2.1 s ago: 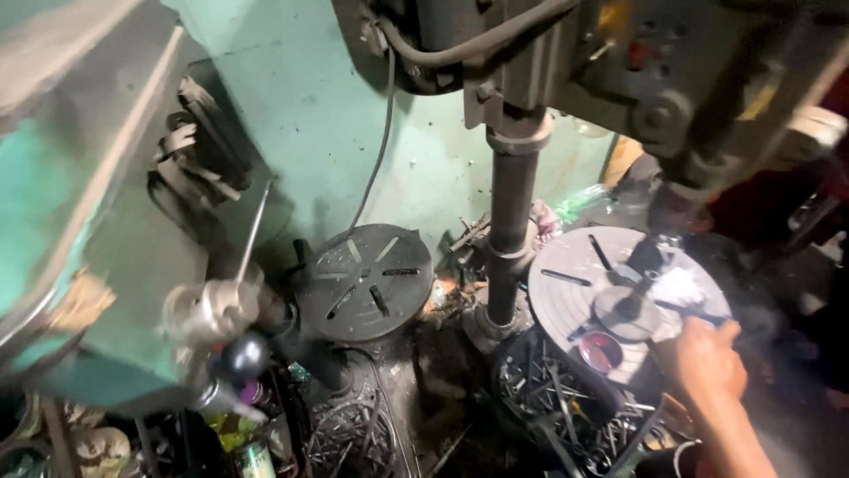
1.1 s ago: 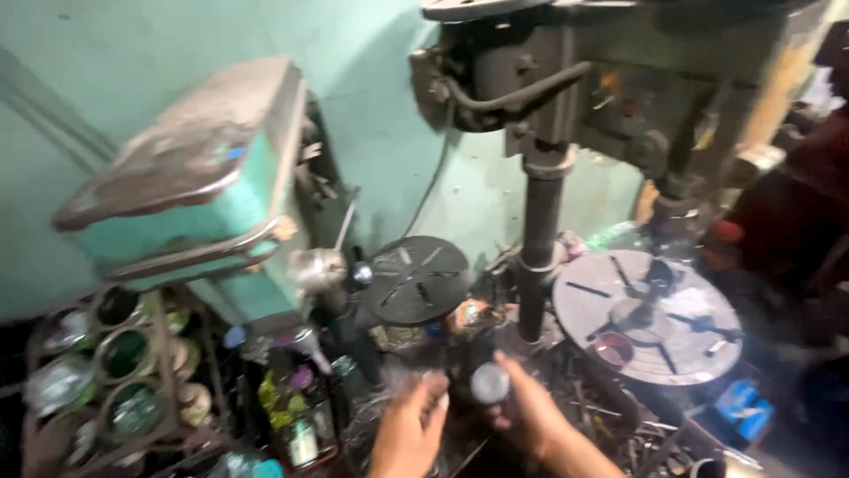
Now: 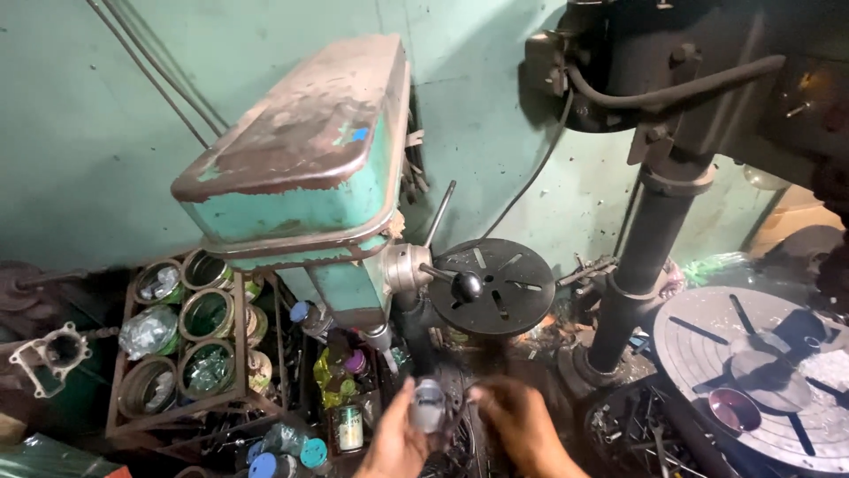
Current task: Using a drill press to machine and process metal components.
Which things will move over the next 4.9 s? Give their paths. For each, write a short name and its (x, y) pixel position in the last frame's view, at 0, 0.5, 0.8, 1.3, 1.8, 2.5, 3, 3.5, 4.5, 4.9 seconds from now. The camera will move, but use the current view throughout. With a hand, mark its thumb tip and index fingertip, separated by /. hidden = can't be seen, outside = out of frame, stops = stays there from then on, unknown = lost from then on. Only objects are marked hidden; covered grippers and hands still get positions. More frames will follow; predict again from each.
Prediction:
silver metal piston: (427, 405) (423, 406) (427, 406) (425, 407) (390, 415) (385, 407) (383, 409) (402, 423) (424, 378) (421, 376)
thin metal rod tool: (468, 401) (448, 417) (445, 421) (434, 433) (395, 440) (394, 405) hidden hidden hidden hidden
left hand: (411, 386)/(438, 388) (407, 382)/(434, 393) (409, 392)/(434, 395) (404, 397)/(425, 397) (373, 404)/(402, 407) (382, 393)/(394, 395) (361, 380)/(388, 390) (392, 358)/(431, 397) (308, 271)/(298, 261) (380, 363)/(384, 362)
right hand: (477, 397)/(474, 398) (456, 439)/(441, 422) (455, 439)/(450, 426) (448, 458)/(446, 447) (410, 467)/(401, 463) (398, 419)/(400, 413) (428, 385)/(420, 390) (422, 440)/(398, 402) (423, 396)/(426, 373) (418, 398)/(421, 364)

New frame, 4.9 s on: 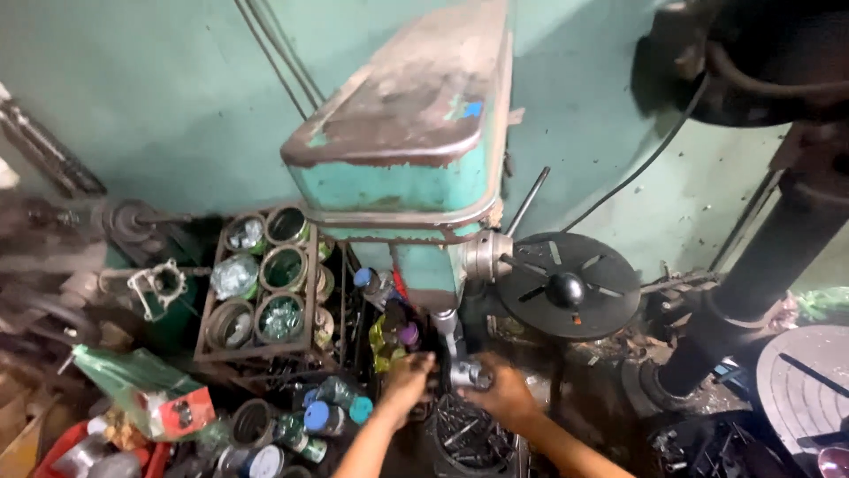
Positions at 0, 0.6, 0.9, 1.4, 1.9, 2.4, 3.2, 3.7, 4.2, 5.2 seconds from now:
silver metal piston: (468, 376) (458, 364) (456, 352) (453, 351) (453, 350) (453, 350) (454, 347) (452, 345) (455, 348) (460, 339)
left hand: (428, 355)/(432, 354) (441, 356)/(453, 349) (442, 362)/(445, 336) (462, 370)/(447, 335) (464, 371)/(439, 326) (444, 374)/(449, 331) (444, 370)/(434, 334) (463, 369)/(441, 333) (457, 373)/(425, 323) (458, 367)/(447, 330)
right hand: (463, 398)/(470, 363) (456, 387)/(463, 350) (454, 371)/(456, 337) (449, 364)/(472, 343) (454, 366)/(462, 331) (469, 342)/(463, 319) (459, 360)/(457, 327) (454, 357)/(470, 328) (452, 362)/(460, 330) (454, 356)/(464, 324)

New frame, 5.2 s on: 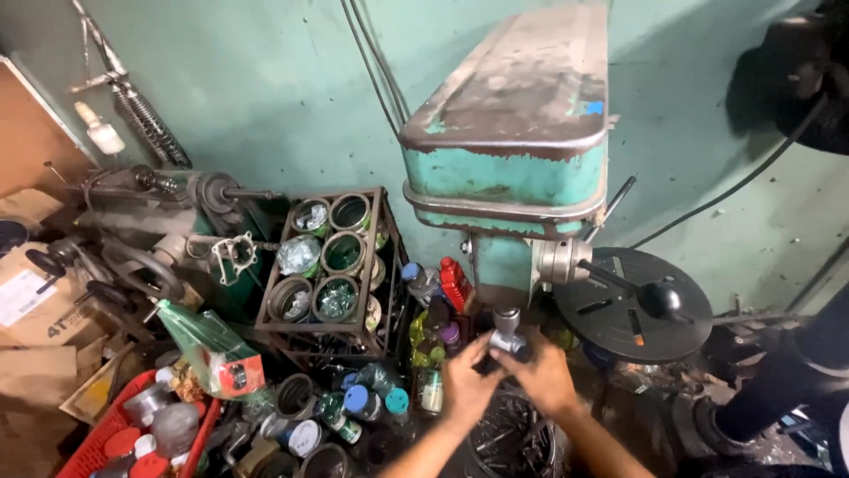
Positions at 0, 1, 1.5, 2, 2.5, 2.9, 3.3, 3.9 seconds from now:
silver metal piston: (507, 345) (502, 351) (498, 354) (500, 354) (500, 354) (499, 356) (493, 390) (619, 320)
left hand: (501, 372)/(495, 334) (505, 367)/(491, 335) (491, 380)/(488, 321) (506, 380)/(498, 342) (494, 376)/(482, 326) (501, 373)/(494, 338) (422, 267)/(410, 257) (479, 328)/(468, 296)
right hand: (499, 361)/(511, 331) (497, 364)/(504, 336) (516, 357)/(516, 326) (504, 356)/(509, 344) (510, 367)/(507, 331) (496, 368)/(513, 347) (493, 409)/(502, 403) (595, 333)/(644, 322)

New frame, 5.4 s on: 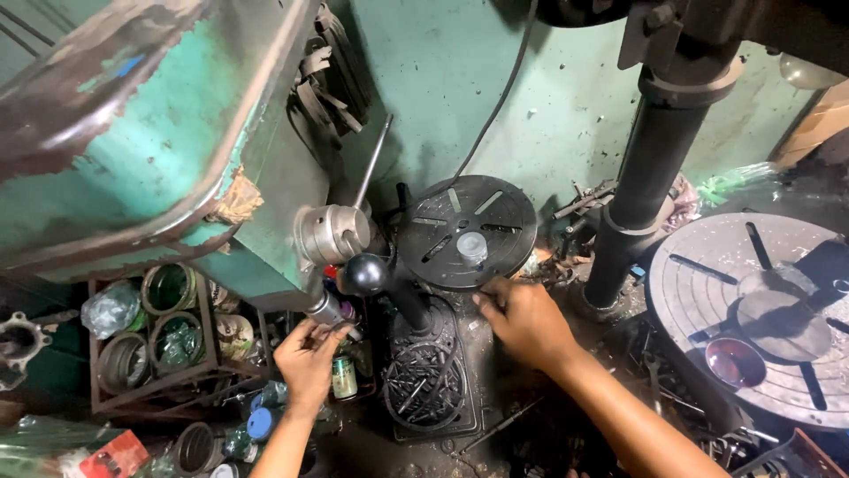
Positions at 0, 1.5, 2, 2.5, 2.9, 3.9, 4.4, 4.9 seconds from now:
small dark metal pin: hidden hidden hidden hidden (391, 365) (373, 346) (372, 341) (366, 344)
left hand: (344, 331)/(334, 314) (383, 387)/(385, 389) (428, 395)/(411, 410) (418, 388)/(409, 383) (391, 373)/(392, 367) (370, 354)/(370, 344) (368, 349)/(368, 340) (360, 352)/(363, 343)
right hand: (482, 303)/(485, 300) (454, 332)/(454, 319) (448, 333)/(450, 328) (442, 335)/(442, 330) (401, 377)/(411, 360) (387, 354)/(380, 343) (384, 349)/(379, 341) (378, 352)/(374, 344)

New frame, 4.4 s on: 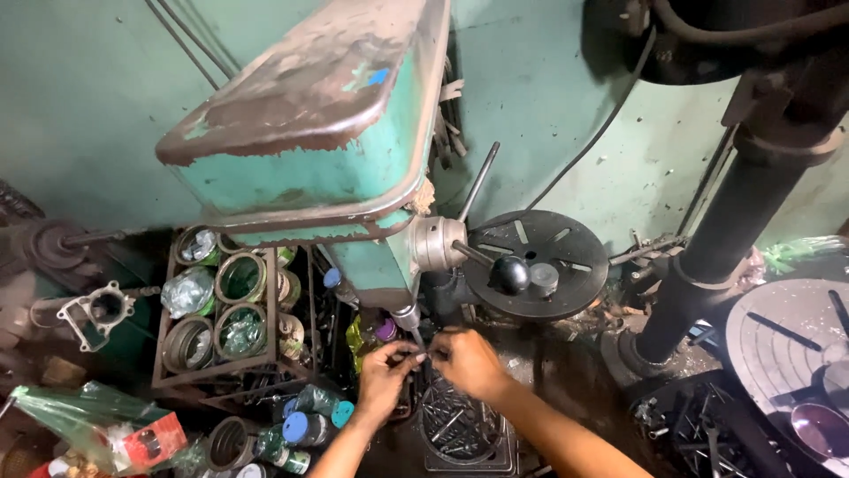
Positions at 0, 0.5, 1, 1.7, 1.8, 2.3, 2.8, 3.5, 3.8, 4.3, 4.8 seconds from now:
right hand: (439, 362)/(434, 354) (433, 365)/(429, 356) (439, 363)/(433, 352) (442, 357)/(435, 348) (442, 358)/(434, 351) (440, 348)/(439, 340) (441, 343)/(440, 335) (434, 363)/(423, 340) (434, 362)/(420, 334) (430, 362)/(432, 335) (427, 351)/(426, 346)

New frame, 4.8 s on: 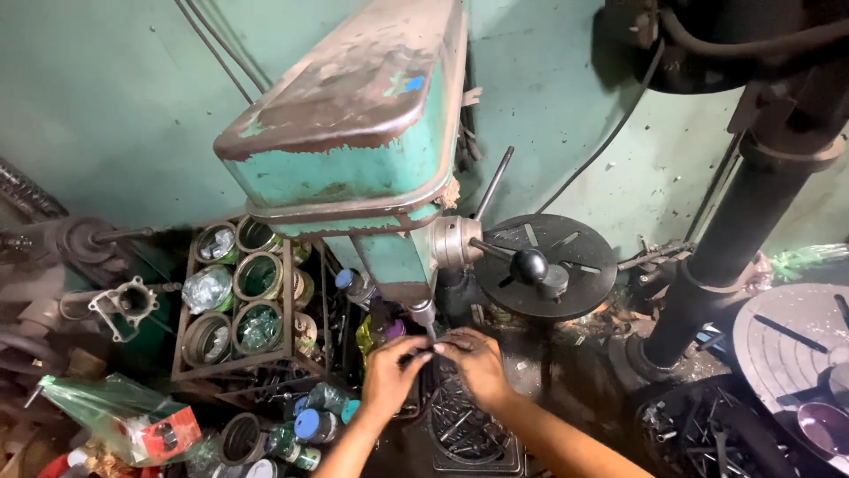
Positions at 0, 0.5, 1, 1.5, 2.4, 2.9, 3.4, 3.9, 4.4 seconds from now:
left hand: (426, 359)/(425, 340) (429, 355)/(427, 349) (429, 351)/(424, 340) (422, 349)/(417, 348) (426, 355)/(425, 343) (413, 358)/(423, 337) (411, 364)/(422, 341) (408, 352)/(421, 340) (367, 248)/(364, 234)
right hand: (438, 349)/(438, 344) (447, 342)/(447, 340) (440, 349)/(438, 329) (427, 361)/(436, 333) (433, 345)/(442, 332) (431, 349)/(429, 328) stops

